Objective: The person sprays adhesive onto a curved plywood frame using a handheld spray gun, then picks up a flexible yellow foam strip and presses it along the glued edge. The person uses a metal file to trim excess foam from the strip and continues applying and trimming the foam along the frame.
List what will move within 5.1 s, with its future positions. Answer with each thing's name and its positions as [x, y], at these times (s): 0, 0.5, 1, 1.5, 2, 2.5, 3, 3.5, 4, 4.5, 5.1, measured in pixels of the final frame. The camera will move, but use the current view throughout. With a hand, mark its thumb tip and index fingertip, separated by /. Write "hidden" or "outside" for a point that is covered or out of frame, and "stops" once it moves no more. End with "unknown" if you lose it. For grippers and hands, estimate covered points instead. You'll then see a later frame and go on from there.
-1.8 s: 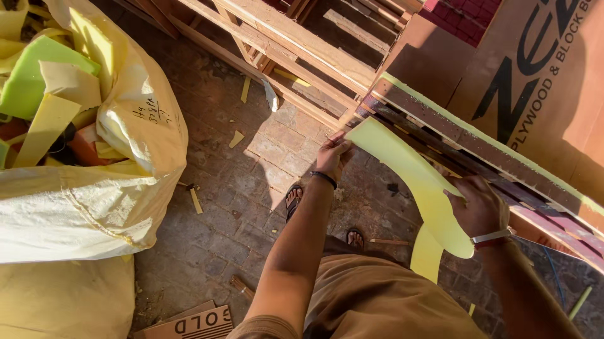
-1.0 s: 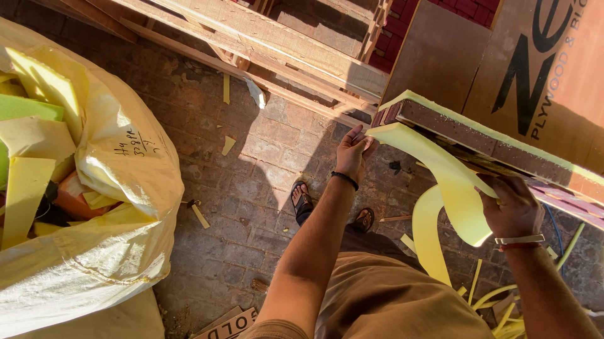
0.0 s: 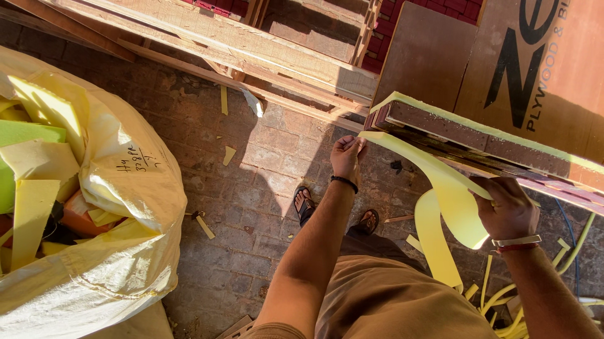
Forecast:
long yellow foam strip: [462, 217] [461, 214] [448, 236] [442, 236] [485, 242] [521, 247] [521, 234] [530, 225] [520, 216] [485, 225] [583, 222]
left hand: [360, 134]/[351, 134] [366, 142]/[352, 135] [408, 170]/[410, 165] [387, 149]/[389, 147] [358, 117]/[356, 112] [352, 110]/[349, 108] [456, 181]/[447, 170] [460, 171]/[458, 167] [488, 183]/[477, 180] [442, 194]/[434, 186] [537, 205]/[522, 195]
right hand: [474, 187]/[478, 183] [469, 184]/[484, 179] [467, 266]/[467, 241] [480, 237]/[480, 227] [498, 257]/[509, 250] [524, 250]/[538, 240] [537, 216]/[548, 206] [540, 206]/[554, 202] [525, 226]/[533, 211] [551, 286]/[562, 284] outside

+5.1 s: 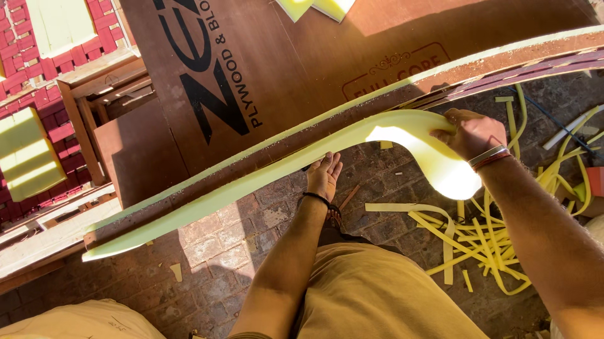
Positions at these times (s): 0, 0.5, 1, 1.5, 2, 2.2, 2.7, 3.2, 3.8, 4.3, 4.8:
long yellow foam strip: [377, 127] [373, 119] [368, 113] [374, 138] [396, 110] [401, 106] [393, 105] [391, 106] [386, 103] [417, 97] [411, 108]
left hand: [330, 148]/[329, 142] [333, 147]/[331, 148] [264, 150]/[275, 150] [344, 134]/[348, 134] [397, 111]/[393, 110] [397, 109]/[393, 106] [399, 106]/[396, 102] [361, 116]/[354, 115] [446, 88]/[436, 86] [471, 87]/[457, 88] [471, 98]/[464, 93]
right hand: [428, 134]/[443, 117] [421, 116]/[433, 104] [408, 106]/[420, 90] [472, 163]/[469, 152] [492, 99]/[506, 86] [490, 94]/[505, 81] [491, 83]/[502, 69] [489, 83]/[500, 70] [516, 135]/[503, 124] [573, 81]/[581, 70] [581, 93]/[592, 86]

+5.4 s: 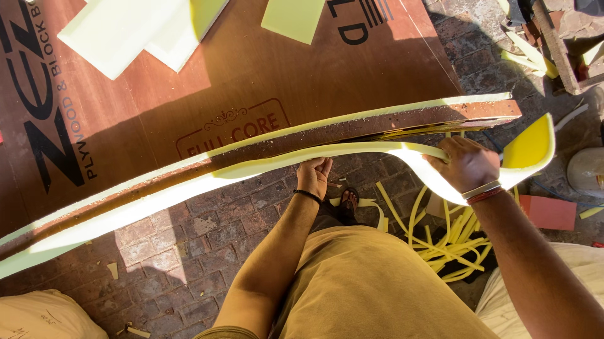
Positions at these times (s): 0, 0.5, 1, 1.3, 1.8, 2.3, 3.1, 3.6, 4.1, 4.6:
long yellow foam strip: [264, 166] [269, 166] [311, 152] [355, 143] [360, 143] [364, 137] [262, 150] [252, 150] [325, 131] [449, 99]
left hand: [320, 155]/[318, 151] [353, 148]/[350, 139] [341, 140]/[345, 135] [374, 131]/[374, 126] [387, 132]/[372, 132] [448, 125]/[438, 127] [178, 152]/[163, 170] [281, 139]/[264, 151] [374, 113]/[355, 124] [489, 118]/[485, 91]
right hand: [424, 159]/[437, 150] [420, 145]/[439, 141] [494, 153]/[509, 139] [496, 128]/[510, 115] [489, 121]/[505, 108] [490, 139]/[493, 130] [328, 158]/[314, 133] [347, 161]/[329, 135] [427, 146]/[412, 126] [453, 119]/[439, 115]

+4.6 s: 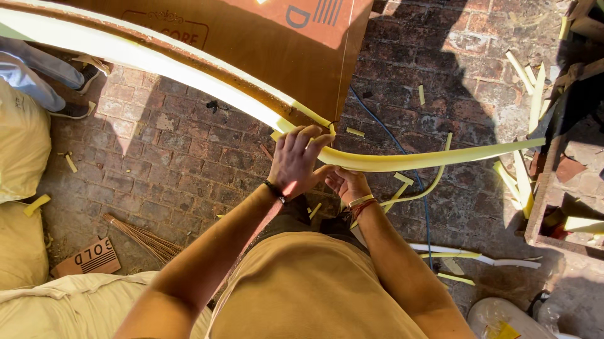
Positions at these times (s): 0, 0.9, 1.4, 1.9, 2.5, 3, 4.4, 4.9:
long yellow foam strip: [236, 98] [249, 97] [254, 101] [264, 123] stops
left hand: [329, 167]/[326, 138] [339, 173]/[349, 158] [325, 172]/[327, 135] [406, 161]/[414, 126] outside outside outside outside
right hand: [334, 161]/[333, 154] [339, 159]/[338, 153] [338, 166]/[338, 164] [456, 188]/[464, 187] outside outside outside outside

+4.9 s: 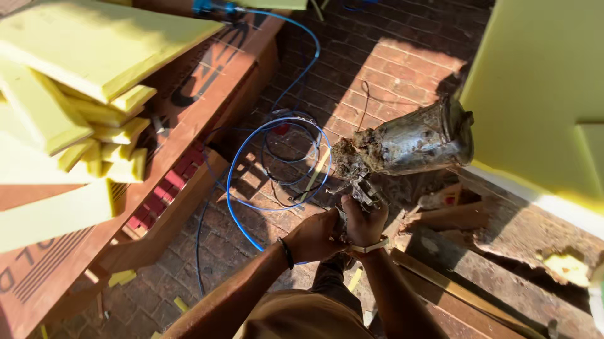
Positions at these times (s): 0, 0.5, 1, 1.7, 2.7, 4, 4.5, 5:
glue-crusted metal spray gun: [392, 151] outside outside outside outside [101, 275] [424, 240] [599, 326]
blue air hose: [229, 193] outside outside outside outside outside [205, 180] [347, 162]
left hand: [348, 244]/[339, 225] [149, 338]/[134, 325] outside outside outside [194, 329]/[202, 315] [257, 239]/[256, 233] [352, 211]/[360, 200]
right hand: [348, 196]/[352, 191] [62, 322]/[62, 303] outside outside outside [169, 252]/[195, 222] [392, 230]/[411, 227] [519, 283]/[547, 303]

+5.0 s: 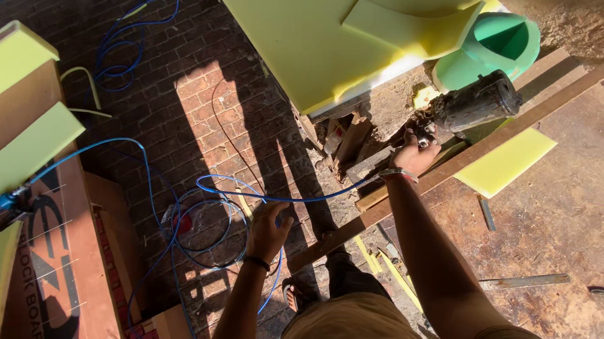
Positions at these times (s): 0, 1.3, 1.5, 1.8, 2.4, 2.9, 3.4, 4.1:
blue air hose: [245, 195] [250, 164] stops
left hand: [291, 219]/[286, 206] outside outside outside outside outside outside outside
right hand: [410, 133]/[431, 126] [200, 295]/[191, 288] outside outside outside outside outside outside

